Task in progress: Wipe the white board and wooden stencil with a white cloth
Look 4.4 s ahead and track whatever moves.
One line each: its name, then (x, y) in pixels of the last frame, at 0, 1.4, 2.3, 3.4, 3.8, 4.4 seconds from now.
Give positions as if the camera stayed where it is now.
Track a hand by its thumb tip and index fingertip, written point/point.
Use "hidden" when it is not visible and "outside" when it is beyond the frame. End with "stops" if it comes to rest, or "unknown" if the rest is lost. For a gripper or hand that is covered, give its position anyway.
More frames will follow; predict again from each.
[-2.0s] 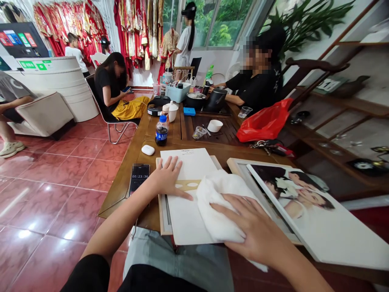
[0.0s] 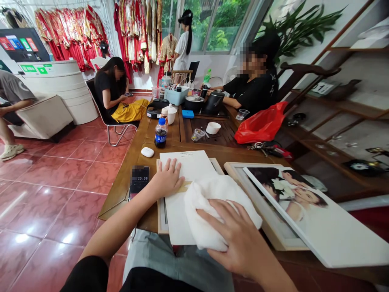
white cloth: (218, 209) (229, 209) (230, 210) (203, 211) (226, 209) (224, 191)
left hand: (184, 178)/(180, 164) (184, 179)/(180, 165) (184, 179)/(179, 164) (184, 179)/(180, 164) (186, 180)/(189, 173) (185, 199)/(189, 194)
right hand: (209, 241)/(195, 212) (211, 234)/(204, 207) (210, 229)/(205, 205) (185, 245)/(180, 214) (220, 222)/(219, 196) (221, 195)/(216, 177)

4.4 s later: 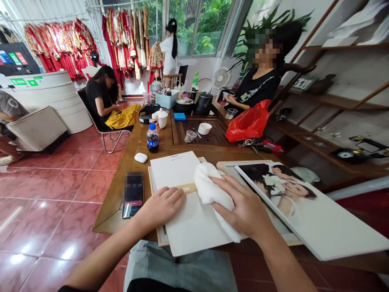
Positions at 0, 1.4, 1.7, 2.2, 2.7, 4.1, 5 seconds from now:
white cloth: (216, 193) (178, 184) (202, 181) (179, 182) (199, 169) (174, 163) (175, 172)
left hand: (180, 204)/(184, 198) (176, 223)/(187, 213) (177, 223)/(189, 211) stops
right hand: (214, 197)/(208, 179) (175, 204)/(164, 188) (197, 196)/(188, 180) (173, 201)/(163, 182) (183, 174)/(181, 162) (164, 179)/(158, 163) (168, 194)/(158, 176)

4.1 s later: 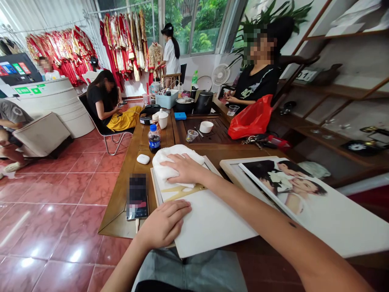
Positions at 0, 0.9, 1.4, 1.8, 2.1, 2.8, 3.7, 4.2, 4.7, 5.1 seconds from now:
white cloth: (176, 164) (178, 173) (197, 173) (209, 189) (223, 209) (228, 212) (223, 220) (229, 216) (230, 216) (214, 223)
left hand: (181, 223)/(194, 210) (182, 223)/(194, 209) (184, 225)/(193, 210) (189, 228)/(173, 184) (188, 229)/(173, 184) (180, 218)/(173, 185) (178, 214)/(174, 185) stops
right hand: (167, 180)/(160, 164) (172, 195)/(161, 177) (193, 191)/(182, 173) (208, 215)/(194, 193) (225, 239)/(207, 213) (221, 243)/(206, 215) (211, 259)/(196, 222) (215, 246)/(202, 214) (219, 245)/(204, 216) (208, 264)/(191, 227)

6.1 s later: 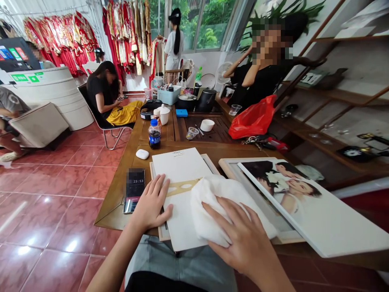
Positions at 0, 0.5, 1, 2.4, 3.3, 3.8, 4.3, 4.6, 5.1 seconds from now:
white cloth: (227, 209) (217, 215) (206, 215) (206, 219) (192, 188) (202, 171) (188, 164) (195, 163) (174, 160)
right hand: (211, 231)/(202, 205) (207, 247)/(193, 216) (193, 247)/(181, 216) (197, 257)/(184, 224) (181, 216)/(170, 189) (187, 179)/(185, 163) (174, 177)/(170, 161) (172, 167)/(176, 154) (164, 176)/(157, 160)

